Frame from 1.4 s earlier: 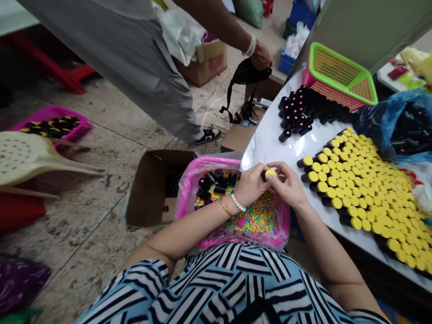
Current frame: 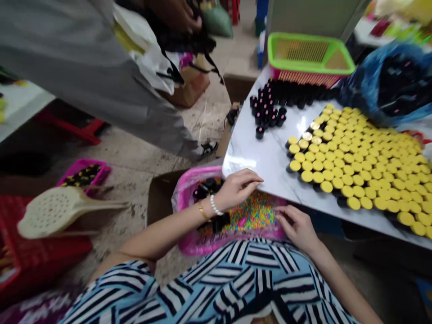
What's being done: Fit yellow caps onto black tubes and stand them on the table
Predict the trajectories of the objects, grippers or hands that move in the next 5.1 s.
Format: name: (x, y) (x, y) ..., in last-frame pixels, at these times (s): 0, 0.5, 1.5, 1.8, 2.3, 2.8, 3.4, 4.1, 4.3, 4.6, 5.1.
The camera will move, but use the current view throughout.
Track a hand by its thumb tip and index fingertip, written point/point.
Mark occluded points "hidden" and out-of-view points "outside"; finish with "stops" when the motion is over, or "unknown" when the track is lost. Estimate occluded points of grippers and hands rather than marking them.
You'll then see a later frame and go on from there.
black tube: hidden hidden hidden (231, 223) (240, 221) (237, 223) (249, 209) (251, 207) (251, 207) (262, 197) (262, 179)
yellow cap: hidden hidden hidden hidden hidden hidden hidden (255, 206) (256, 205) (270, 196) (270, 177)
left hand: (258, 185)/(264, 184) (221, 228)/(228, 218) (240, 189)/(244, 188) (230, 224)/(234, 218) (242, 229)/(249, 222) (239, 230)/(242, 223) (248, 214)/(251, 206) (253, 210)/(254, 202) (251, 210)/(253, 204) (253, 198)/(259, 192) (255, 169)/(257, 172)
right hand: (280, 218)/(274, 212) (245, 233)/(239, 227) (260, 206)/(258, 201) (266, 201)/(265, 194) (242, 211)/(238, 209) (262, 217)/(259, 208) (261, 198)/(258, 190) (249, 202)/(250, 199) (248, 203)/(250, 200) (250, 193)/(254, 185) (250, 169)/(250, 165)

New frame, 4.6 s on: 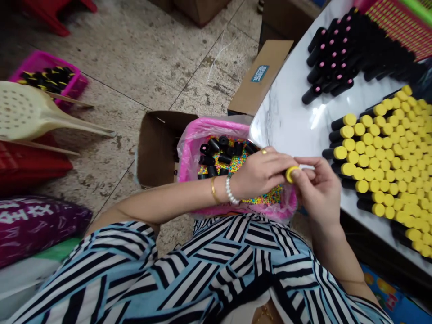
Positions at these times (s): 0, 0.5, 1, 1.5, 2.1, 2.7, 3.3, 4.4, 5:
black tube: (287, 174) (291, 151) (293, 147) (293, 148) (288, 150) (322, 144) hidden (323, 145) (323, 145)
yellow cap: (292, 174) (297, 152) (298, 146) (298, 150) (297, 148) hidden hidden (334, 142) (334, 142)
left hand: (291, 174)/(299, 169) (303, 140)/(300, 144) (296, 153)/(304, 149) (293, 153)/(304, 145) (291, 157)/(298, 136) (222, 166)/(225, 161) (255, 156)/(255, 154) (249, 182)/(249, 180) (256, 190)/(265, 178)
right hand: (292, 168)/(295, 160) (299, 138)/(294, 132) (311, 150)/(303, 136) (305, 156)/(301, 137) (294, 150)/(293, 137) (316, 141)/(312, 126) (324, 147)/(315, 138) (275, 170)/(274, 159) (275, 188)/(274, 188)

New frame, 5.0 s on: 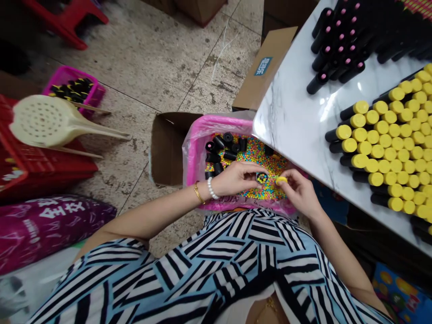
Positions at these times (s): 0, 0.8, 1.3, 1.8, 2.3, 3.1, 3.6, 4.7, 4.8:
black tube: (261, 178) (262, 174) (263, 172) (263, 185) (270, 166) (282, 134) (283, 134) (284, 134) (288, 127)
yellow cap: (281, 181) (296, 178) (294, 180) (297, 180) (295, 186) (291, 132) (288, 130) (292, 131) (298, 124)
left hand: (262, 185)/(271, 173) (254, 173)/(264, 171) (264, 182)/(271, 169) (262, 186)/(272, 179) (256, 183)/(258, 183) (286, 139)/(293, 130) (292, 135)/(292, 139) (295, 138)/(302, 123) (297, 139)/(302, 122)
right hand: (281, 183)/(281, 183) (297, 181)/(294, 171) (296, 180)/(290, 171) (298, 180)/(296, 169) (297, 186)/(294, 177) (294, 129)/(293, 121) (287, 126)/(289, 127) (293, 123)/(302, 122) (291, 120)/(301, 120)

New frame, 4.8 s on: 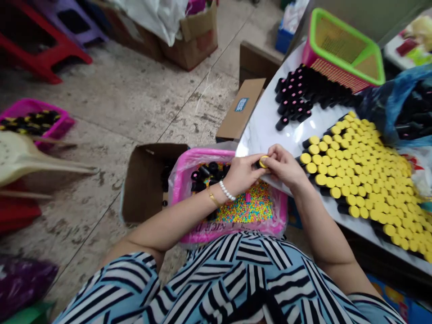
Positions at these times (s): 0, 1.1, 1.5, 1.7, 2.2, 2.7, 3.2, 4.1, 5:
black tube: (259, 163) (257, 168) (293, 148) stops
yellow cap: (264, 161) (264, 169) (301, 146) stops
black tube: hidden hidden hidden hidden hidden (238, 193) (242, 199) (239, 207) (246, 206)
left hand: (266, 171)/(268, 158) (270, 172)/(263, 166) (293, 153)/(298, 146) (282, 152)/(285, 142) (209, 198)/(212, 187) (245, 198)/(239, 192) (244, 206)/(249, 205) (238, 210)/(239, 202) (246, 211)/(245, 205)
right hand: (259, 159)/(267, 158) (271, 168)/(270, 161) (284, 201)/(281, 196) (283, 208)/(279, 206) (259, 201)/(260, 190) (252, 203)/(248, 187) (256, 188)/(249, 182) (259, 199)/(256, 195) (259, 199)/(258, 200)

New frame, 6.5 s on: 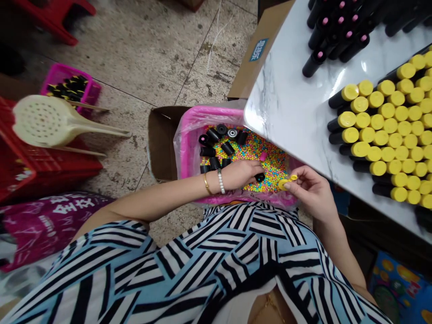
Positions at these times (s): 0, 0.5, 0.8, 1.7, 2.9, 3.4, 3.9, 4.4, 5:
black tube: (259, 176) (277, 129) (276, 128) (275, 127) (280, 137) (312, 113) (332, 114) stops
yellow cap: (283, 184) (284, 130) (285, 128) (284, 124) (284, 134) (324, 108) (346, 108) stops
left hand: (258, 178)/(265, 175) (279, 133)/(287, 123) (279, 134)/(289, 126) (285, 132)/(290, 127) (283, 140)/(286, 128) (315, 122)/(317, 116) (223, 139)/(231, 138) (222, 167)/(232, 162) (247, 147)/(242, 137)
right hand: (285, 185)/(291, 179) (289, 126)/(293, 126) (287, 119)/(295, 123) (287, 116)/(294, 120) (279, 128)/(285, 125) (298, 166)/(297, 162) (280, 179)/(278, 176) (260, 162)/(257, 154) (257, 159)/(264, 146)

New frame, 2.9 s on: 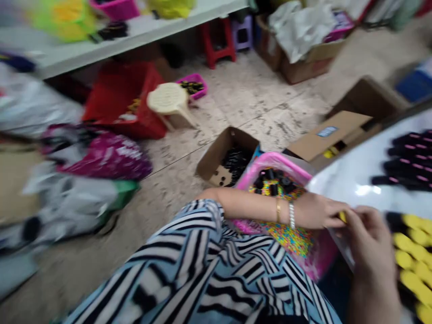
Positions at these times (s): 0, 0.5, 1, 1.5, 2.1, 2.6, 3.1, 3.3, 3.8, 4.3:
black tube: (337, 216) (372, 214) (391, 226) stops
yellow cap: (343, 217) (387, 219) (409, 231) stops
black tube: hidden hidden hidden hidden hidden (293, 219) (293, 219) (293, 219) (292, 212) (305, 224)
black tube with pink tip: hidden hidden hidden hidden hidden hidden (298, 194) (295, 191) (292, 193) (294, 226)
left hand: (345, 224)/(349, 215) (376, 225)/(379, 220) (295, 192)/(298, 193) (268, 203)/(276, 204) (297, 201)/(296, 191) (294, 190)/(294, 184) (291, 199)/(298, 197) (290, 197)/(298, 194) (292, 199)/(292, 197) (291, 227)/(302, 229)
right hand: (345, 212)/(349, 212) (352, 256)/(350, 250) (317, 250)/(314, 244) (302, 221)/(301, 211) (300, 216)/(309, 208) (308, 221)/(315, 208) (304, 241)/(305, 238) (308, 238)/(309, 236) (290, 227)/(292, 225) (308, 240)/(311, 231)

